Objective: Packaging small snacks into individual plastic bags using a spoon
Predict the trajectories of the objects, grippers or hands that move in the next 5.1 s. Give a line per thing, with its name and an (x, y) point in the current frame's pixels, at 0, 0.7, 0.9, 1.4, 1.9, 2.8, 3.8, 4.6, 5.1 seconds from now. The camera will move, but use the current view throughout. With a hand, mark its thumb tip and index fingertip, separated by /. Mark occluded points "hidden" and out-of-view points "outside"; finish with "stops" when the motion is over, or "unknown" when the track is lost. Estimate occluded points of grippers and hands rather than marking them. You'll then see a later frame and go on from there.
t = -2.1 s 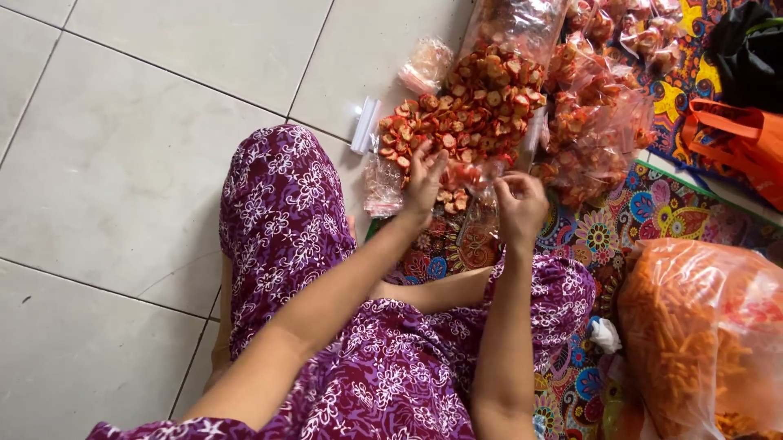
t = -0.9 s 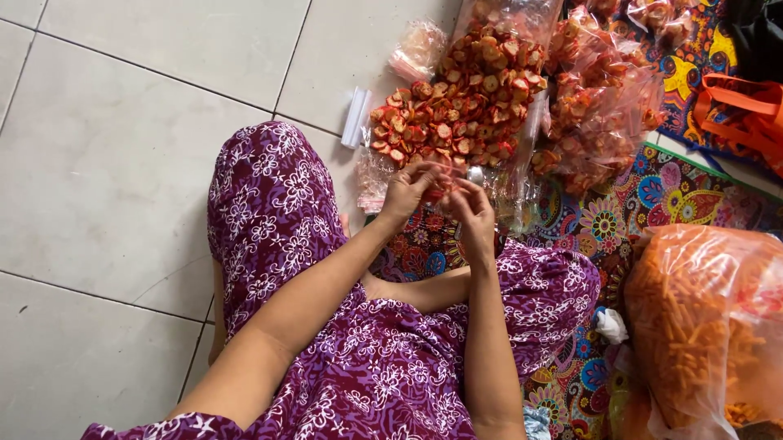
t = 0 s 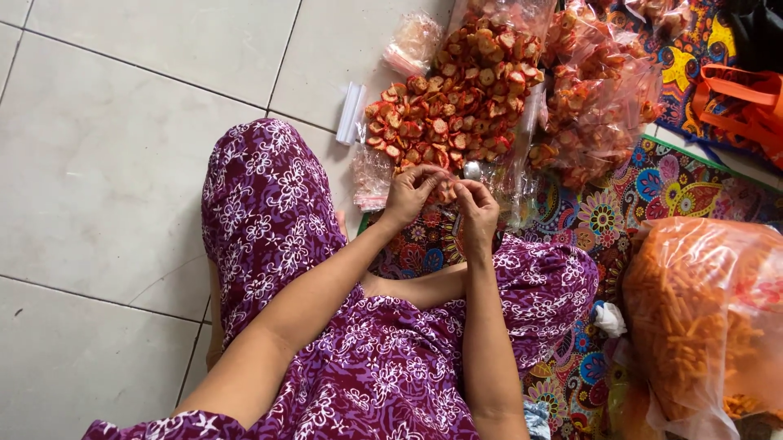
small clear plastic snack bag: (445, 191) (446, 196) (446, 196) (446, 197) (439, 193) (509, 170) hidden hidden hidden
small clear plastic snack bag: hidden hidden hidden hidden hidden hidden hidden (405, 188) (481, 189)
left hand: (445, 170)/(446, 170) (454, 182)/(451, 182) (452, 180)/(450, 179) (451, 180)/(450, 180) (439, 175)/(437, 174) (398, 131)/(408, 131) (351, 133)/(342, 111) (371, 123)/(374, 121) (407, 243)/(399, 234)
right hand: (451, 181)/(453, 181) (451, 184)/(451, 184) (450, 185)/(451, 185) (449, 185)/(448, 187) (443, 188)/(443, 189) (543, 187)/(551, 183) (359, 211)/(360, 197) (433, 176)/(431, 172) (481, 190)/(507, 178)

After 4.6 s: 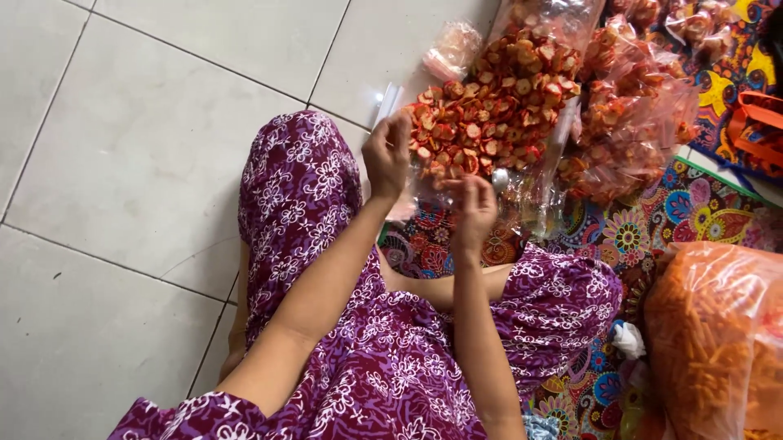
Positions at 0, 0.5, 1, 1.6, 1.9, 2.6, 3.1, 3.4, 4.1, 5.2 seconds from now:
small clear plastic snack bag: (438, 189) (512, 197) (505, 202) (506, 199) (508, 196) (488, 179) (473, 177) (471, 176) (470, 172) (452, 171)
stack of empty clear zip bags: (403, 202) (403, 202) (401, 197) (404, 168) stops
left hand: (411, 124)/(415, 121) (431, 245)/(423, 237) (381, 193)/(379, 198) (396, 189)/(403, 167) (386, 166)/(392, 127) (474, 186)/(478, 189) (473, 184)/(472, 186) (473, 182)/(473, 190) (475, 190)/(470, 196) (442, 152)/(470, 148)
right hand: (467, 180)/(465, 176) (512, 198)/(539, 188) (518, 201)/(534, 193) (517, 198)/(530, 192) (517, 199)/(534, 192) (470, 195)/(503, 175) (471, 195)/(505, 173) (474, 196)/(510, 174) (483, 192)/(483, 193) (458, 197)/(470, 181)

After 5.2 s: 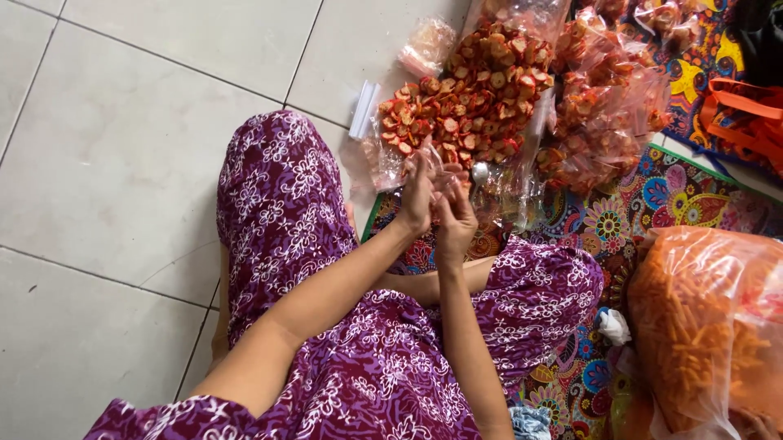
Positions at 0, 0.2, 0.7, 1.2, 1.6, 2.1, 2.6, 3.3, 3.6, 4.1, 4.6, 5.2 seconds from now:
small clear plastic snack bag: (431, 169) (415, 170) (421, 208) (422, 208) (421, 206) (432, 159) (445, 148) (449, 146) (446, 143) (429, 143) (422, 152) (425, 156)
metal spoon: (480, 175) (480, 175) (476, 187) (495, 170) (496, 187) (489, 175) (521, 172) (503, 163) (500, 208) (495, 210) (486, 196) (475, 181)
left hand: (419, 150)/(447, 145) (425, 148)/(428, 148) (421, 177)/(437, 186) (423, 178)/(437, 185) (419, 170)/(433, 174) (413, 138)/(430, 142) (416, 125)/(438, 127) (414, 127)/(440, 133) (417, 109)/(422, 115) (410, 103)/(424, 116) (397, 112)/(413, 128) (404, 115)/(412, 134)
right hand: (438, 194)/(449, 178) (437, 198)/(443, 182) (461, 221)/(472, 208) (510, 176)/(517, 164) (509, 187)/(523, 177) (506, 184)/(523, 179) (546, 178)/(569, 168) (521, 182)/(526, 165) (519, 207)/(528, 188) (522, 210)/(525, 196) (504, 201)/(513, 190) (493, 187)/(500, 179)

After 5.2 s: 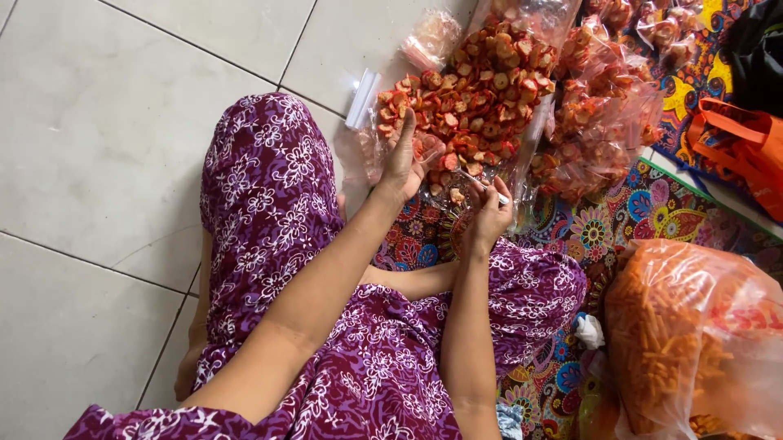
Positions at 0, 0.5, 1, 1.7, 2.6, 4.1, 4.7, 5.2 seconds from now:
small clear plastic snack bag: (426, 150) (433, 155) (448, 154) (447, 155) (475, 173) (464, 176) (461, 178) (459, 185)
metal spoon: (472, 180) (492, 177) (495, 168) (466, 191) hidden (455, 189) stops
left hand: (408, 106)/(414, 126) (412, 117)/(423, 130) (416, 126)/(448, 142) (442, 131)/(437, 130) (444, 139)/(441, 124) (462, 173)/(463, 169) (463, 167)/(461, 168) (466, 177)/(464, 176)
right hand: (490, 187)/(498, 180) (513, 190)/(524, 185) (519, 188)/(529, 178) (453, 214)/(452, 203) (482, 176)/(484, 180) (473, 182)/(487, 168) (465, 181)/(467, 181) (463, 181)/(465, 181)

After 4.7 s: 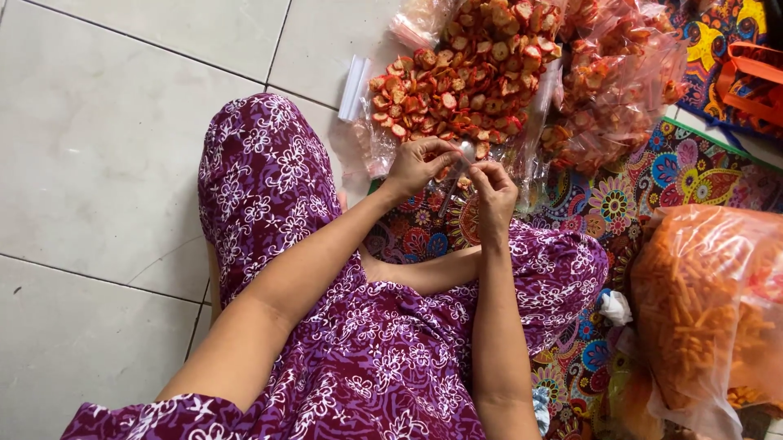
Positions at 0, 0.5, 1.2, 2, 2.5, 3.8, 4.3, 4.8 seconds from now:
small clear plastic snack bag: hidden hidden hidden hidden hidden (355, 148) (444, 142) (452, 146)
left hand: (462, 152)/(460, 153) (466, 163)/(465, 162) (462, 159)/(462, 159) (460, 160)/(459, 165) (450, 145)/(453, 152) (309, 78)/(305, 58) (457, 171)/(458, 164) (443, 161)/(445, 154)
right hand: (466, 168)/(469, 166) (463, 168)/(466, 167) (459, 166)/(459, 165) (451, 170)/(451, 172) (456, 174)/(457, 175) (355, 163)/(352, 162) (457, 168)/(468, 154) (444, 171)/(463, 152)

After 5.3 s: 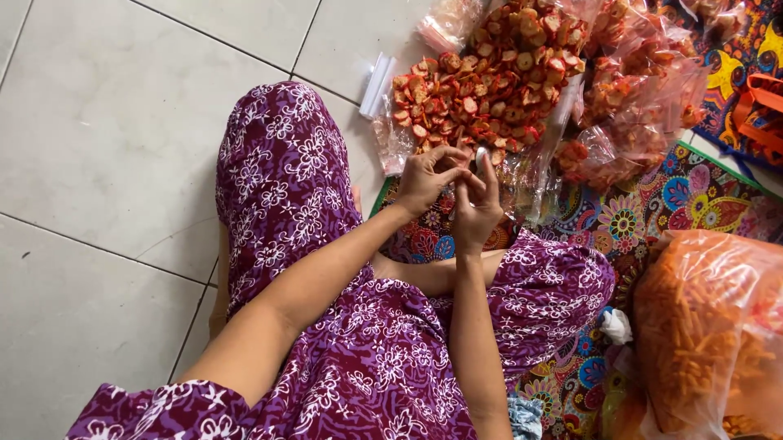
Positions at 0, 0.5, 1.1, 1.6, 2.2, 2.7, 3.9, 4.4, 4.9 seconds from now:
small clear plastic snack bag: (465, 165) (468, 171) (465, 172) (451, 158) (429, 143) (417, 131) (416, 136) (453, 142) (472, 150)
metal spoon: (481, 160) (481, 160) (481, 160) (481, 160) (481, 160) (480, 191) (494, 165) (535, 163) (530, 170)
left hand: (468, 168)/(468, 154) (467, 170)/(470, 156) (464, 176)/(473, 166) (436, 132)/(452, 118) (445, 139)/(437, 119) (439, 129)/(436, 129) (425, 115)/(427, 116) (437, 106)/(464, 126) (443, 109)/(473, 126)
right hand: (459, 180)/(488, 156) (462, 175)/(495, 155) (464, 179)/(464, 171) (456, 180)/(471, 161) (462, 184)/(464, 173) (478, 203)/(485, 192) (516, 168)/(532, 163) (559, 168)/(576, 162) (552, 177)/(568, 166)

